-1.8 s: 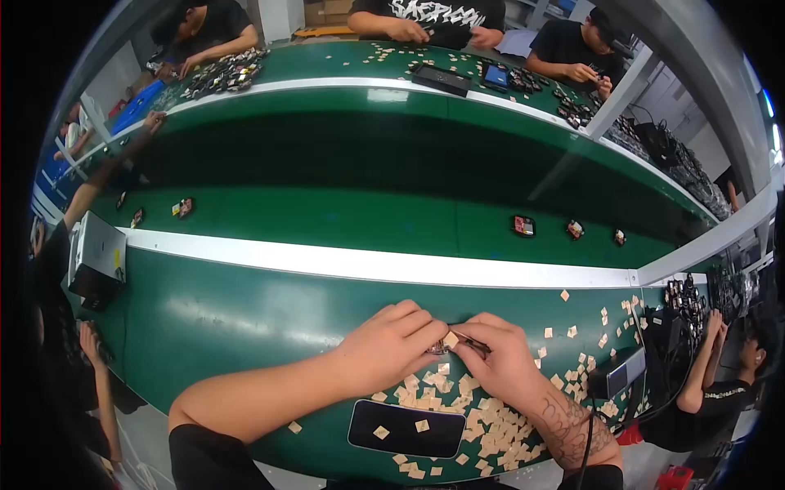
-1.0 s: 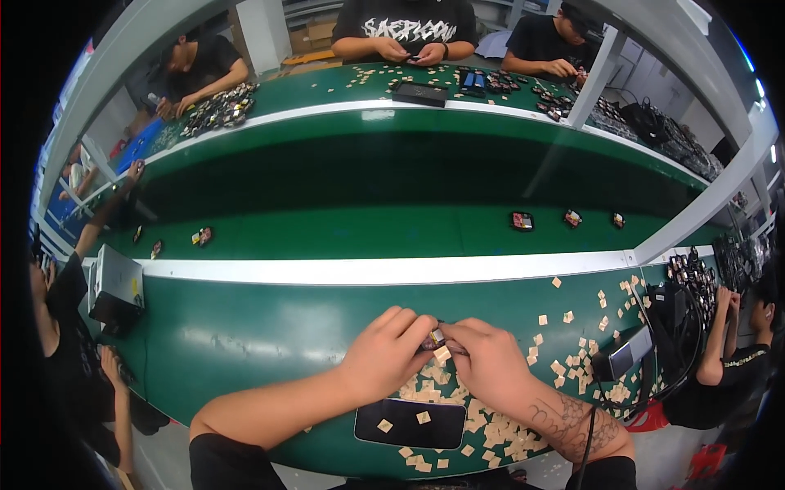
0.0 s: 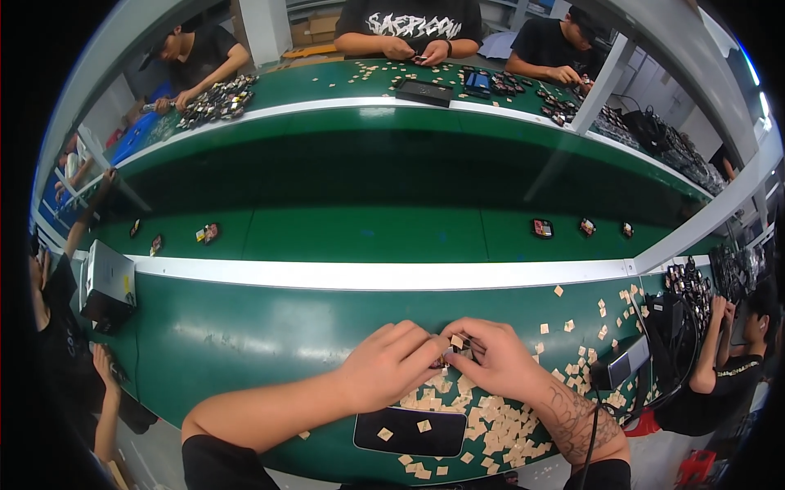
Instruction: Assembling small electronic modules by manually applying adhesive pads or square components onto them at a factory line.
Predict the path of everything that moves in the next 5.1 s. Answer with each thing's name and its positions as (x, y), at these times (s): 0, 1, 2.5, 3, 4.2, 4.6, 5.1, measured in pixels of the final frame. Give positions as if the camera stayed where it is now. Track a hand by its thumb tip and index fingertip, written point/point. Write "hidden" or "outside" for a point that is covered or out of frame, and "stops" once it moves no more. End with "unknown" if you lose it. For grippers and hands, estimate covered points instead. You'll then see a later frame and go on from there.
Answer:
black tweezers: (473, 349) (469, 347) (454, 307) (449, 309) (439, 361) (459, 349) (450, 357)
small black module with red circuit board: (448, 352) (446, 351) (335, 222) (350, 220) stops
small black module with red circuit board: (207, 233) (207, 233) (207, 233) (289, 234) (417, 358) (419, 362) (419, 367)
left hand: (437, 375)/(444, 346) (431, 365)/(435, 341) (310, 226)/(306, 209) (266, 242)/(265, 217) (420, 377)/(429, 343) (421, 376)/(421, 342) (409, 379)/(420, 360)
right hand: (448, 357)/(445, 337) (442, 351)/(435, 339) (465, 319)/(451, 305) (456, 318)/(445, 303) (453, 370)/(450, 363) (445, 356)/(443, 340) (440, 363)/(431, 346)

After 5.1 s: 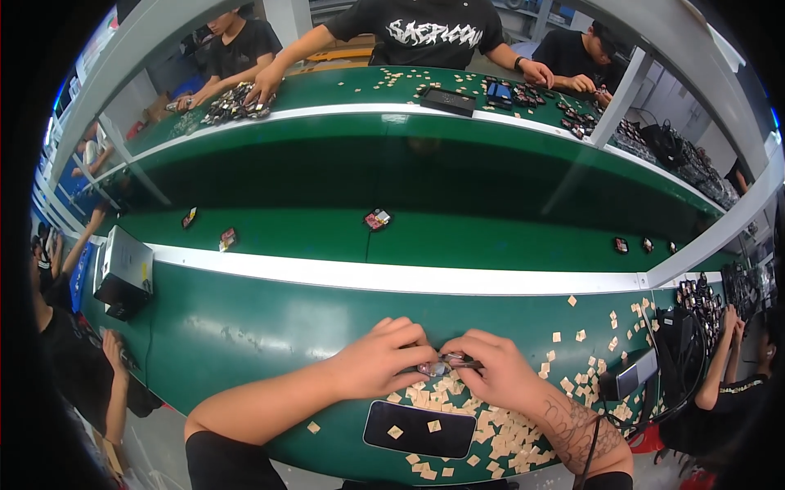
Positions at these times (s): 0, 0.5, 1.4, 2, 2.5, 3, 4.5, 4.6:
black tweezers: (464, 361) (458, 364) (462, 370) (470, 360) hidden hidden (479, 339) (478, 339)
small black module with red circuit board: (435, 365) (435, 361) (433, 369) (434, 365) (421, 318) (439, 221) (443, 342) (443, 342)
left hand: (422, 380)/(434, 362) (424, 383)/(430, 369) (428, 382)/(435, 364) (419, 385)/(427, 370) (386, 325)/(395, 312) (405, 237)/(429, 206) (432, 361)/(451, 323) (430, 360)/(450, 323)
right hand: (453, 366)/(446, 350) (460, 374)/(448, 356) (445, 372)/(445, 359) (452, 361)/(451, 353) (442, 333)/(445, 319) (438, 318)/(441, 318) (475, 341)/(470, 332) (474, 341)/(470, 332)

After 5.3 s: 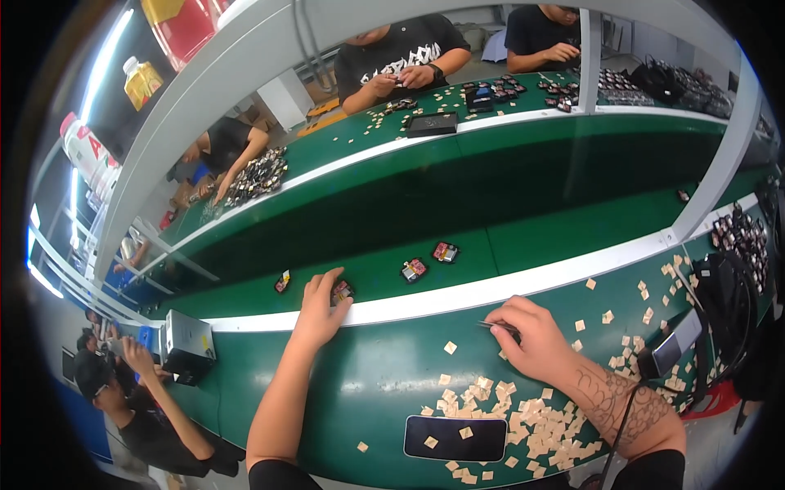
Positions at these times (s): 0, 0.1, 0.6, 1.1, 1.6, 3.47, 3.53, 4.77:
black tweezers: (503, 327) (503, 326) (512, 326) (489, 357) (504, 352) (501, 354) (501, 354) (494, 359)
small black module with red circuit board: (341, 292) (344, 289) (469, 351) (477, 351) (482, 353) (480, 362) stops
left hand: (347, 301)/(342, 269) (350, 301)/(347, 270) (467, 372)/(473, 330) (462, 372)/(469, 341) (460, 374)/(468, 342) (466, 379)/(468, 358) stops
right hand: (497, 328)/(492, 322) (498, 329)/(494, 322) (501, 325)/(493, 316) (500, 363)/(479, 353) (498, 361)/(492, 349) (489, 362)/(481, 348) stops

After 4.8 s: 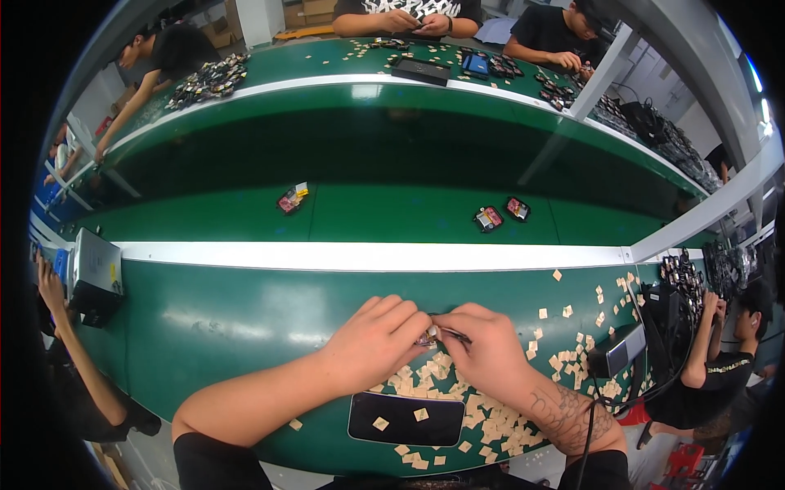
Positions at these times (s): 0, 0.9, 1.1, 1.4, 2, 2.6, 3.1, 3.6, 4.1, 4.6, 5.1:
black tweezers: (453, 333) hidden hidden hidden hidden hidden hidden (468, 324) (480, 335) (481, 325) (447, 300)
small black module with red circuit board: (428, 336) (415, 326) hidden hidden hidden hidden (441, 330) (444, 325) (455, 342) (428, 288) (373, 202)
left hand: (420, 351)/(425, 328) (374, 319)/(377, 301) (385, 322)/(377, 313) (377, 304)/(371, 293) (375, 298)/(375, 283) (382, 304)/(382, 286) (406, 326)/(406, 313) (419, 329)/(425, 309) (416, 337)/(433, 323) (394, 284)/(400, 267) (365, 209)/(369, 183)
right hand: (442, 336)/(434, 321) (399, 319)/(400, 308) (397, 316)/(397, 304) (397, 308)/(397, 300) (407, 310)/(410, 297) (415, 319)/(417, 302) (428, 327)/(426, 309) (442, 325)/(440, 310) (453, 327)/(454, 323) (444, 325)/(455, 297) (452, 307)/(449, 295)

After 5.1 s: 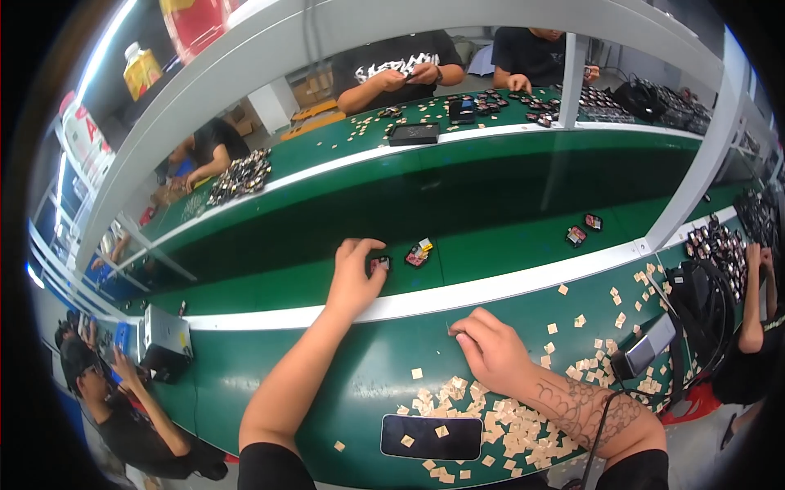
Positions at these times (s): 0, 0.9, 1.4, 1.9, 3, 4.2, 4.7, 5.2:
black tweezers: (455, 332) (456, 334) (463, 350) (480, 340) (458, 349) (469, 351) (480, 340) (473, 339)
small black module with red circuit board: (380, 263) (527, 235) stops
small black module with red circuit board: (420, 254) (434, 334) (444, 345) (440, 345) (441, 350) (440, 355) (441, 348) (439, 340)
left hand: (384, 269)/(383, 246) (433, 351)/(434, 324) (441, 359)/(447, 328) (440, 363)/(444, 330) (438, 369)/(439, 355) (443, 369)/(442, 346) (441, 363)/(440, 342) (432, 350)/(439, 332)
right hand: (460, 337)/(456, 328) (464, 343)/(455, 333) (473, 354)/(464, 345) (465, 346)/(464, 333) (463, 356)/(449, 339) (455, 352)/(450, 342) (453, 348)/(450, 334) (450, 346)/(448, 333)

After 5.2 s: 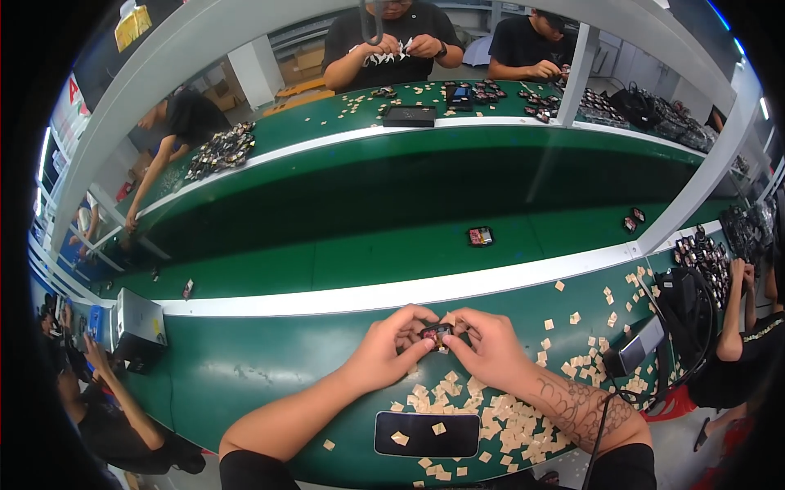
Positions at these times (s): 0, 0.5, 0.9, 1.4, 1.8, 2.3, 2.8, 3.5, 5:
black tweezers: (470, 333) (454, 324) (474, 311) (464, 315) (455, 327) (468, 322) (455, 320) (442, 341) (456, 357)
small black module with red circuit board: (437, 334) (423, 328) (349, 249) (399, 241) stops
small black module with red circuit board: (188, 289) (188, 289) (188, 289) (188, 289) (188, 289) (188, 289) (188, 289) (303, 305) (401, 358)
left hand: (427, 343)/(434, 325) (415, 329)/(418, 315) (355, 253)/(345, 231) (506, 451)/(547, 413) (544, 422)/(570, 391) (439, 434)/(458, 400) (316, 316)/(313, 292) (306, 314)/(295, 282) (428, 383)/(436, 348)
right hand: (445, 340)/(444, 327) (445, 336)/(448, 314) (470, 321)/(465, 306) (455, 320)/(451, 300) (449, 334)/(448, 316) (453, 330)/(449, 311) (463, 329)/(453, 323) (450, 347)/(437, 338) (459, 363)/(444, 351)

